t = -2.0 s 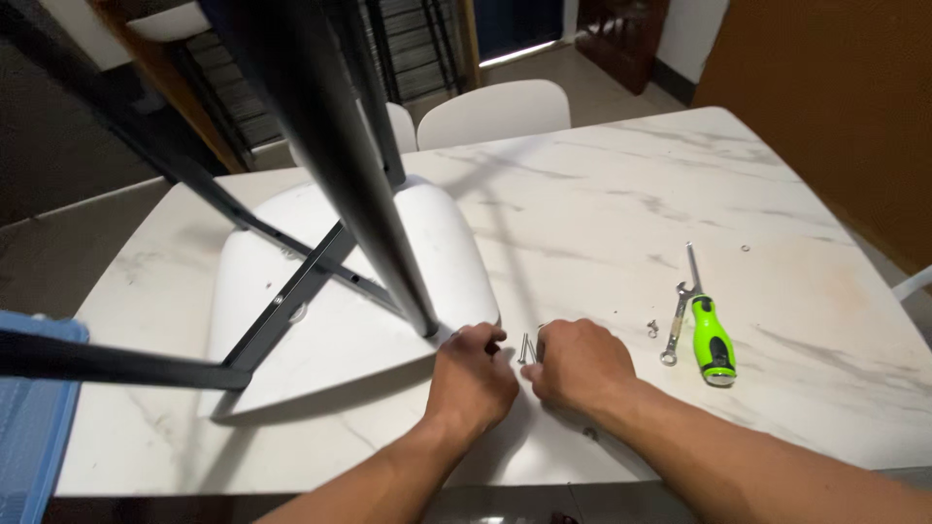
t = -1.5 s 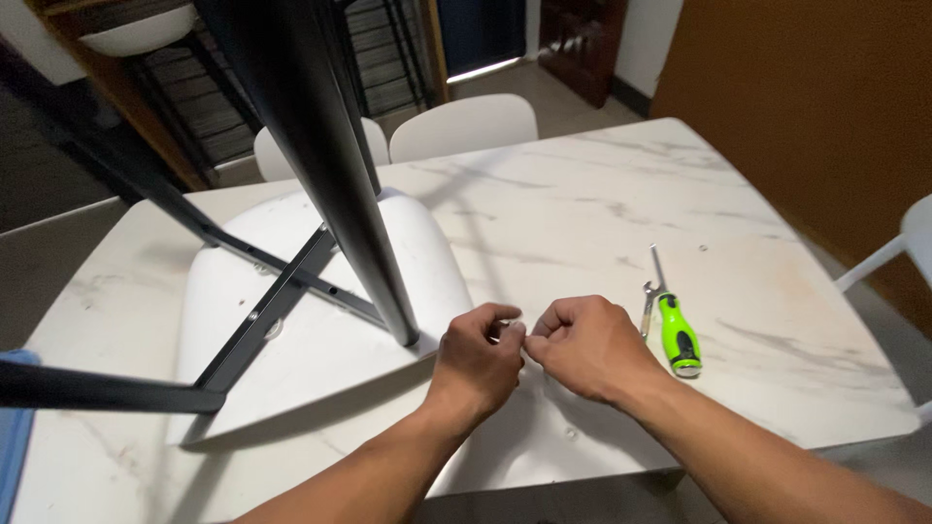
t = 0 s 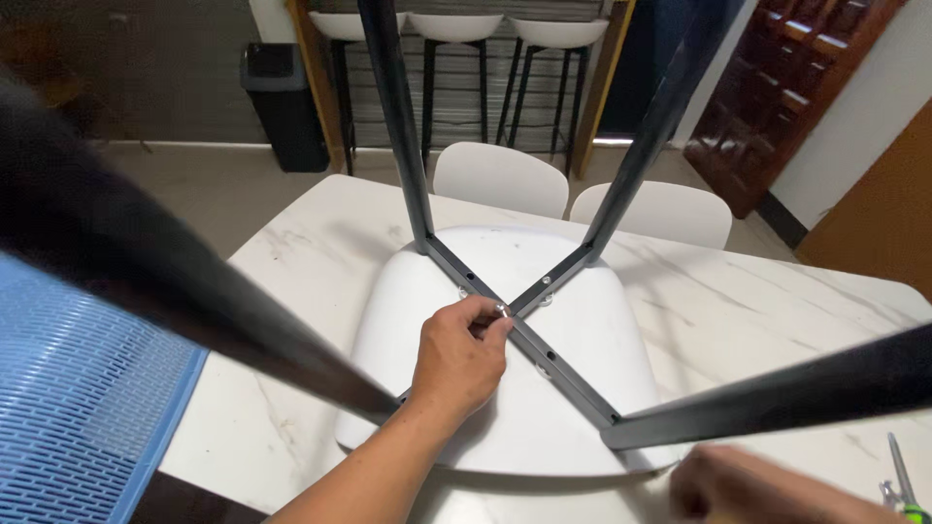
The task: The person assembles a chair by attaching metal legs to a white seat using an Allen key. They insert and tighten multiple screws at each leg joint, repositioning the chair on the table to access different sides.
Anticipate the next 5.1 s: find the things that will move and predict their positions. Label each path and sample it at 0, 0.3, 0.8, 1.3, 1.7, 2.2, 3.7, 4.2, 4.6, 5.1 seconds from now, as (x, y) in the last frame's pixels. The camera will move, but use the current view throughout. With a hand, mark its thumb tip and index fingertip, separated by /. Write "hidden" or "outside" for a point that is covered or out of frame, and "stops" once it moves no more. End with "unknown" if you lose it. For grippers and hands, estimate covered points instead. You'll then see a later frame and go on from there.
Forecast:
silver screw: (502, 310) (511, 312) (507, 304) (510, 310) (530, 324) hidden hidden hidden (526, 279) (550, 301)
left hand: (505, 324)/(501, 323) (518, 321)/(514, 325) (515, 314)/(507, 313) (522, 319)/(516, 320) (537, 332)/(529, 325) (523, 350)/(528, 368) (597, 379)/(613, 454) (563, 368)/(567, 372) (521, 285)/(526, 270) (553, 308)/(554, 303)
right hand: (673, 484)/(663, 492) (636, 376)/(639, 382) (539, 379)/(580, 369) (558, 383)/(586, 370) (565, 388)/(590, 370) (607, 361)/(619, 387) (602, 377)/(638, 421) (604, 386)/(663, 416) (585, 425)/(645, 342) (605, 423)/(646, 353)

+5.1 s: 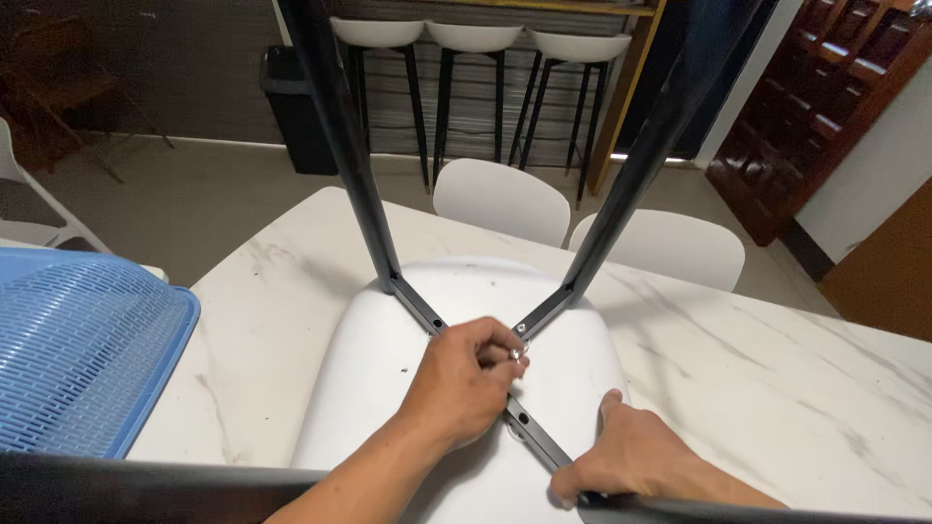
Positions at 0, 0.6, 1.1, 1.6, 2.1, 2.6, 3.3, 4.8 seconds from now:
white chair with black metal legs: (478, 367) (472, 362) (473, 363) (473, 363) (471, 371) (468, 367) (464, 376) (456, 383)
silver screw: (517, 354) (515, 412) (521, 411) hidden hidden hidden hidden (497, 435)
left hand: (519, 363)/(523, 356) (508, 423)/(510, 405) (517, 419)/(505, 397) (519, 413)/(519, 404) (515, 420)/(516, 413) (527, 464)/(517, 423) (538, 490)/(538, 442) (495, 467)/(498, 419)
right hand: (571, 499)/(628, 409) (568, 499)/(629, 404) (564, 494)/(632, 396) (553, 496)/(630, 404) (637, 454)/(652, 475) (665, 487)/(641, 488) outside/(597, 496) (620, 409)/(597, 397)

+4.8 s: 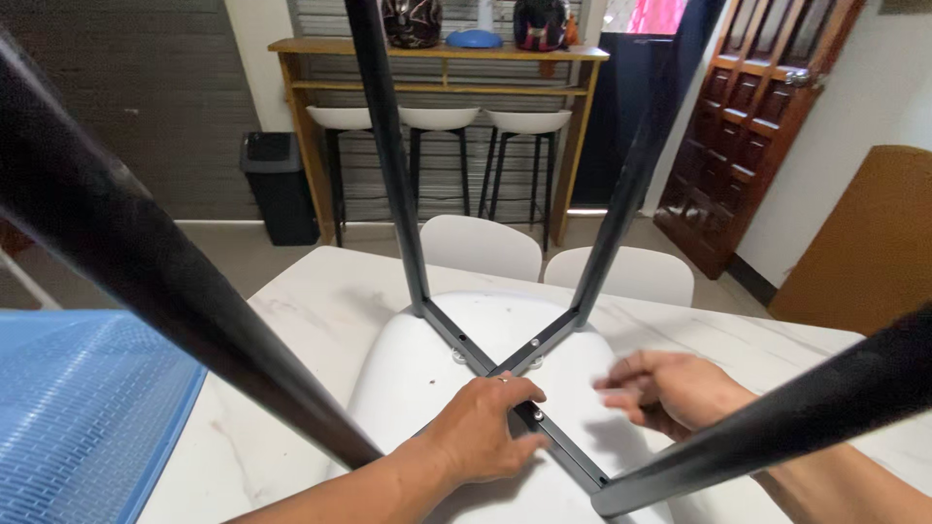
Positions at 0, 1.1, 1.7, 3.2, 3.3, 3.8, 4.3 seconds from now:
small metal Allen key: hidden (536, 389) (541, 390) (543, 409) (539, 409) (541, 400) (530, 407)
left hand: (537, 444)/(533, 405) (525, 372)/(533, 388) (518, 418)/(518, 383) (531, 422)/(521, 379) (532, 422)/(522, 380) (533, 419)/(526, 380) (527, 418)/(518, 377)
right hand: (632, 388)/(611, 384) (537, 368)/(533, 377) (547, 387)/(552, 381) (551, 429)/(534, 406) (546, 428)/(541, 406) (538, 392)/(541, 378) (539, 403)/(548, 391)

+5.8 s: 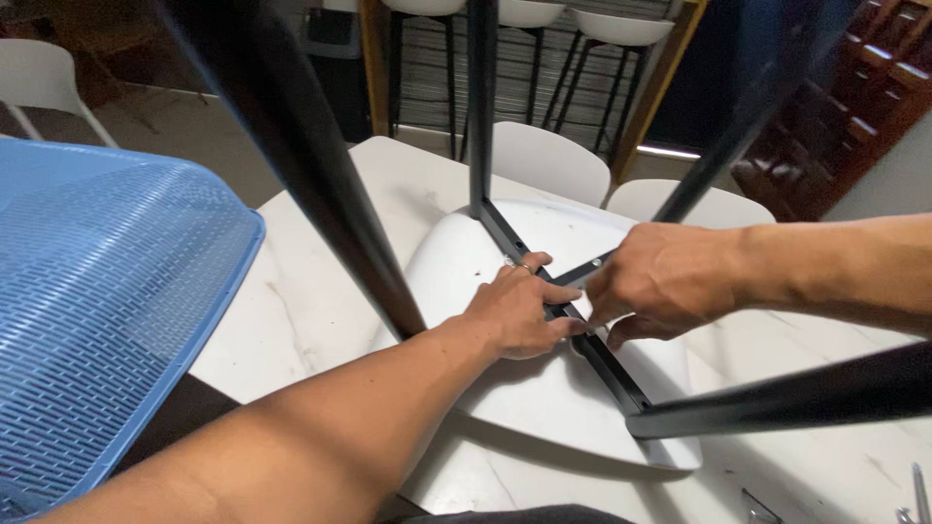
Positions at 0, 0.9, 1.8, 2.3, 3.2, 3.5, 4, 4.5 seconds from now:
small metal Allen key: (594, 327) (594, 323) (615, 283) (626, 263) (694, 334) (700, 341) (657, 330) (601, 315)
left hand: (582, 335)/(576, 298) (579, 334)/(578, 300) (572, 333)/(574, 299) (579, 334)/(575, 295) (548, 297)/(525, 299) (548, 296)/(525, 294) (539, 312)/(524, 296) (539, 313)/(523, 298)
right hand: (612, 350)/(595, 331) (616, 343)/(590, 328) (574, 330)/(615, 329) (633, 248)/(615, 255) (691, 336)/(670, 353) (701, 344)/(680, 352) (659, 304)/(649, 312) (613, 327)/(600, 313)

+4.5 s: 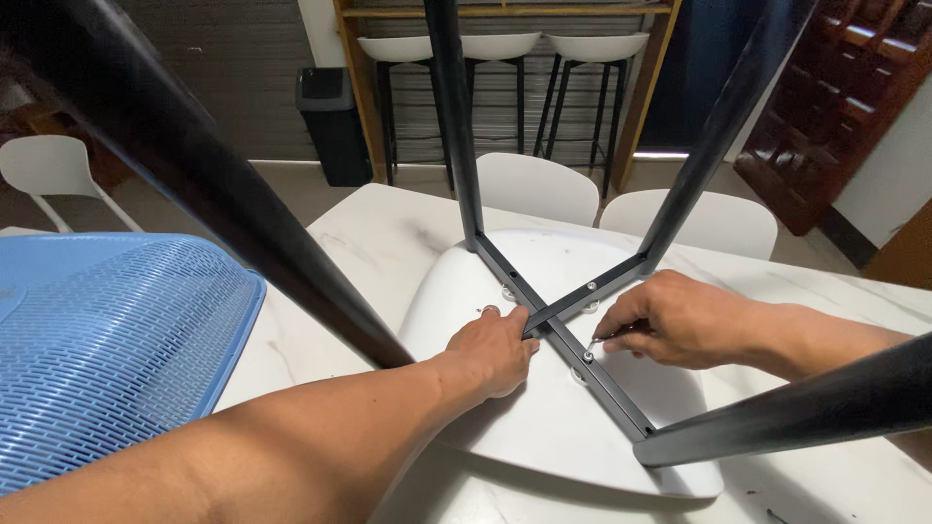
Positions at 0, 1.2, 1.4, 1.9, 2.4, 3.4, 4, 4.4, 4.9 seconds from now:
small metal Allen key: (594, 341) (586, 350) (590, 348) (598, 348) (594, 351) hidden hidden hidden outside
left hand: (535, 343)/(520, 328) (533, 342)/(517, 331) (531, 342)/(517, 332) (533, 342)/(518, 329) (533, 342)/(520, 327) (535, 342)/(516, 323) (531, 367)/(526, 326) outside outside
right hand: (607, 352)/(594, 339) (605, 344)/(585, 353) (607, 354)/(595, 357) (605, 353)/(610, 354) (591, 361)/(606, 369) outside outside outside outside

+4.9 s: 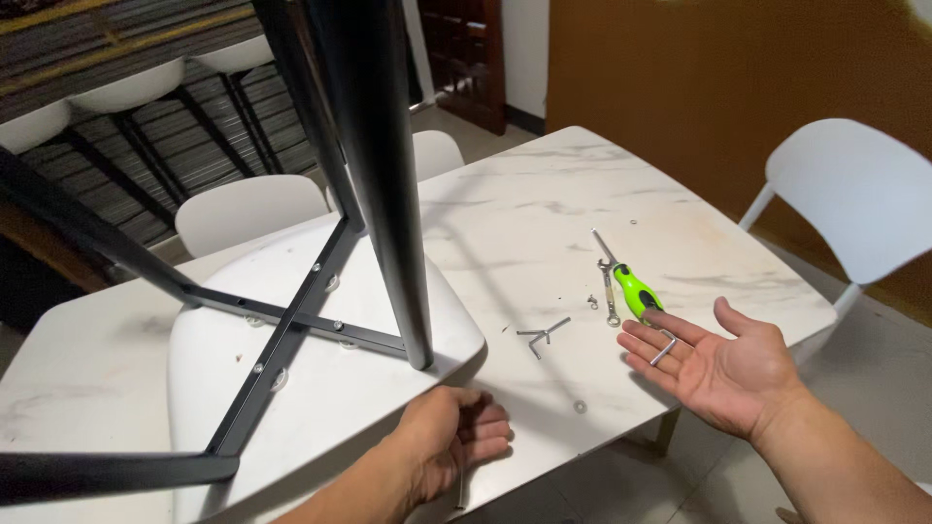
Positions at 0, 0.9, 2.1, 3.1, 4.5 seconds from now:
white chair with black metal legs: (291, 320) (302, 322) (305, 293) (233, 303) (270, 310)
silver screw: (460, 492) (460, 492) (386, 224) (294, 235) (272, 323)
left hand: (472, 392)/(495, 409) (401, 381)/(420, 383) (333, 402)/(357, 407) outside (44, 339)/(35, 361)
right hand: (721, 300)/(643, 318) (489, 506)/(458, 477) (370, 226)/(372, 226) (290, 249)/(284, 249) (274, 311)/(258, 306)

